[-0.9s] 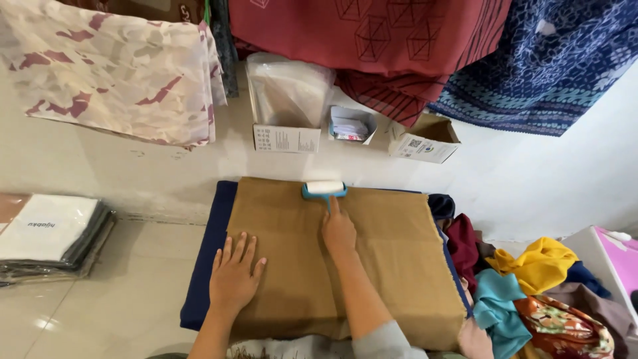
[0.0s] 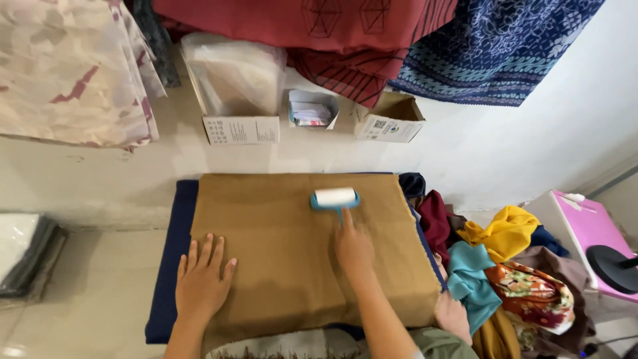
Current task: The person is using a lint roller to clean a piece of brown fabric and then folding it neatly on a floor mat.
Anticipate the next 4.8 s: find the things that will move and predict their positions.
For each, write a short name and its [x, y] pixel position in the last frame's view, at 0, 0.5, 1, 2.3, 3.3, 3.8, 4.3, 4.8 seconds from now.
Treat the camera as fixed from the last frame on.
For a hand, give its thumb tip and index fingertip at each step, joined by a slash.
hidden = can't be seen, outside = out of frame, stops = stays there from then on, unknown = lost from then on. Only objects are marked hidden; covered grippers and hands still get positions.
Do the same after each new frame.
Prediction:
blue lint roller with white roll: [335, 200] [362, 249] [376, 205] [388, 169] [247, 296] [396, 266] [431, 172] [418, 105]
left hand: [232, 263]/[215, 238] [234, 261]/[218, 235] [233, 263]/[217, 237] [227, 264]/[211, 239] [210, 275]/[207, 256] [215, 276]/[212, 256] [214, 281]/[201, 258] [194, 301]/[183, 314]
right hand: [340, 254]/[343, 226] [372, 293]/[376, 265] [383, 240]/[388, 216] [395, 196]/[399, 176] [288, 297]/[277, 288] [428, 268]/[416, 257] [468, 212]/[462, 185] [464, 158]/[454, 142]

